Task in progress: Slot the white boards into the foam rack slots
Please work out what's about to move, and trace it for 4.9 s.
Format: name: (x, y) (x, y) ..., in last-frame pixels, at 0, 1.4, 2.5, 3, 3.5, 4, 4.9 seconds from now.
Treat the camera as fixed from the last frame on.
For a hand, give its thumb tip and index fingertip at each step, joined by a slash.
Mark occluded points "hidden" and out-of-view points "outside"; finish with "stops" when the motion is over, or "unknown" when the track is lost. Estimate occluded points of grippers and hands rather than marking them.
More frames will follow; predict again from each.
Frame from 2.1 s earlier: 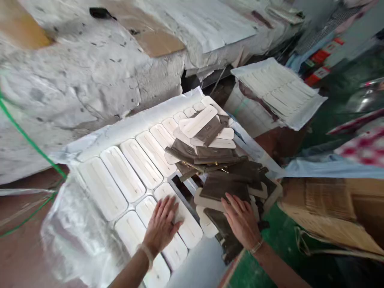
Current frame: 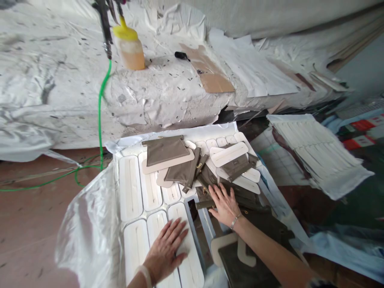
bunch of white boards with olive pouches: (225, 192) (197, 148) stops
white board with olive pouch: hidden hidden (230, 250) (224, 247) (224, 240) (209, 243) (205, 237)
left hand: (186, 255)/(189, 231) (187, 254)/(190, 229) (197, 279)/(196, 235) (197, 268)/(196, 234) (194, 262)/(192, 230) (195, 261)/(192, 230) (194, 248)/(193, 226)
right hand: (213, 206)/(210, 186) (235, 239)/(226, 229) (250, 279)/(240, 263) (236, 255)/(236, 248) (245, 257)/(242, 249) (220, 246)/(219, 241) unknown

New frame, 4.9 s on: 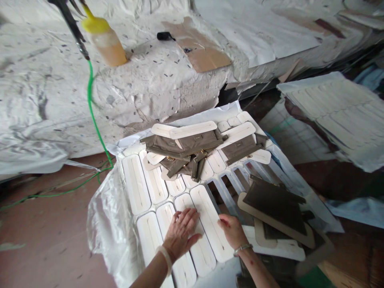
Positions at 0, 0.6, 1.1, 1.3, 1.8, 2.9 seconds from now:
stack of olive pouches with boards: (276, 210) (276, 210) (276, 210) (276, 210) (273, 207) (242, 144)
left hand: (200, 236)/(198, 215) (206, 224)/(203, 201) (214, 224)/(212, 203) (214, 225)/(212, 203) (215, 223)/(215, 204) (211, 221)/(211, 202)

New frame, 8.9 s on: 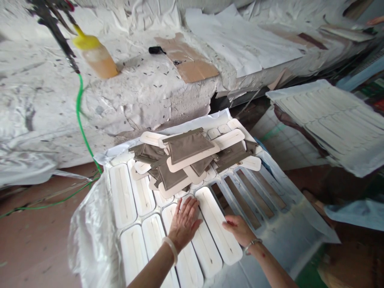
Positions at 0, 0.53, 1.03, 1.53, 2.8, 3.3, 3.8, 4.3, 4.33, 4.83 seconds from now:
white board with olive pouch: hidden hidden hidden hidden hidden (256, 223) (236, 213) (236, 216) (237, 215) (240, 207)
left hand: (201, 219)/(199, 202) (205, 218)/(202, 200) (211, 220)/(211, 202) (222, 236)/(220, 210) (221, 232)/(217, 207) (223, 225)/(219, 207) (223, 221)/(218, 205) (224, 220)/(219, 203) (224, 219)/(219, 202) (226, 214)/(221, 200)

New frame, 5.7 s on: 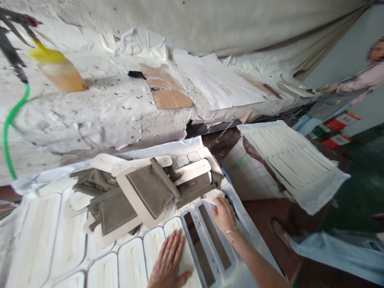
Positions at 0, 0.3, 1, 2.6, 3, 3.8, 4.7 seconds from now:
white board with olive pouch: (211, 197) (209, 187) (211, 185) (237, 258) (217, 247) (204, 251) (203, 252)
left hand: (189, 269)/(184, 240) (189, 268)/(184, 239) (190, 269)/(186, 238) (205, 263)/(206, 272) (186, 264)/(190, 247) (190, 258)/(190, 238) (197, 254)/(199, 232)
right hand: (212, 209)/(212, 204) (207, 200)/(205, 186) (206, 205)/(210, 189) (246, 265)/(242, 272) (224, 251)/(222, 257) (202, 243)/(207, 249) (199, 225)/(204, 230)

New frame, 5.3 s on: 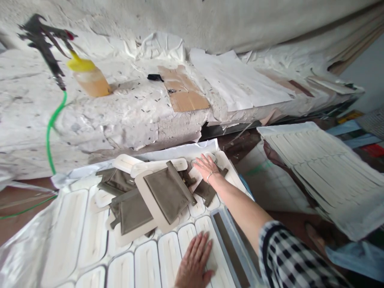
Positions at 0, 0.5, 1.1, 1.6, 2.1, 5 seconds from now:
white board with olive pouch: (205, 176) (239, 188) (248, 247) (247, 259) (245, 259) (238, 253)
white board with olive pouch: hidden (204, 173) (204, 173) (204, 173) (204, 173) (246, 159)
left hand: (216, 270)/(213, 240) (214, 267)/(213, 242) (220, 260)/(217, 238) (222, 260)/(219, 236) (221, 261)/(220, 235) (237, 256)/(232, 231)
right hand: (204, 170)/(195, 162) (242, 187)/(245, 187) (258, 265)/(258, 266) (253, 263)/(252, 269) (247, 256)/(250, 265) (252, 167)/(252, 168)

